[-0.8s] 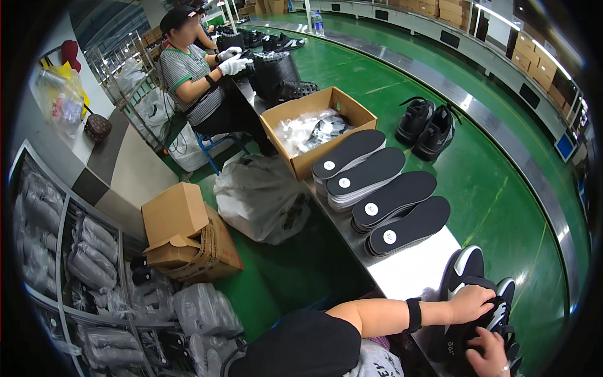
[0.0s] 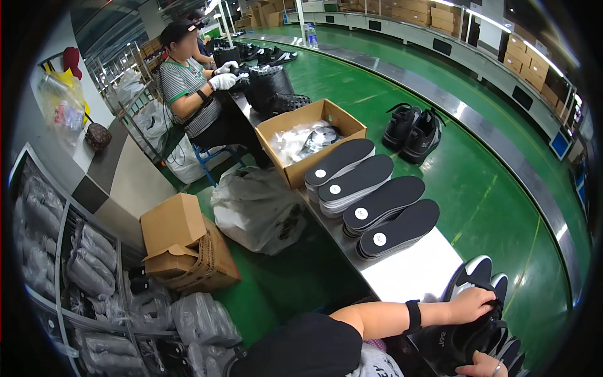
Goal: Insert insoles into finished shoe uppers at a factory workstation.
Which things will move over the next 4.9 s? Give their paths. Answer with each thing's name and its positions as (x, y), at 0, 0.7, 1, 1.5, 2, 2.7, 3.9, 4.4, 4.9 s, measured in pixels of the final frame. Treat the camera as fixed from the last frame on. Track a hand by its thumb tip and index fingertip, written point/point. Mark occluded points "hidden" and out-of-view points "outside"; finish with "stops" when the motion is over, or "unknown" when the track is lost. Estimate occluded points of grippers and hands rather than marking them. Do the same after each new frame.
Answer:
black sneaker with grey toe trim and strap: (462, 319) (460, 319) (460, 319) (458, 316) (455, 310) (451, 321) (461, 270) stops
black sneaker with grey toe trim and strap: (494, 316) (494, 316) (494, 316) (494, 316) (494, 316) (494, 316) (472, 325) (465, 333) (470, 339)
left hand: (489, 308)/(490, 303) (492, 306)/(486, 304) (492, 311)/(487, 307) (481, 319)/(487, 312) (478, 310)/(477, 307) (482, 309)/(480, 309) (459, 333)/(482, 313) (477, 326)/(480, 316) (457, 343)/(473, 326)
right hand: (459, 370)/(461, 361) (457, 363)/(465, 347) (440, 371)/(444, 365) (442, 363)/(444, 358) (468, 325)/(485, 313) (476, 325)/(482, 320) (471, 340)/(480, 333) (471, 342)/(482, 327) (478, 344)/(480, 336)

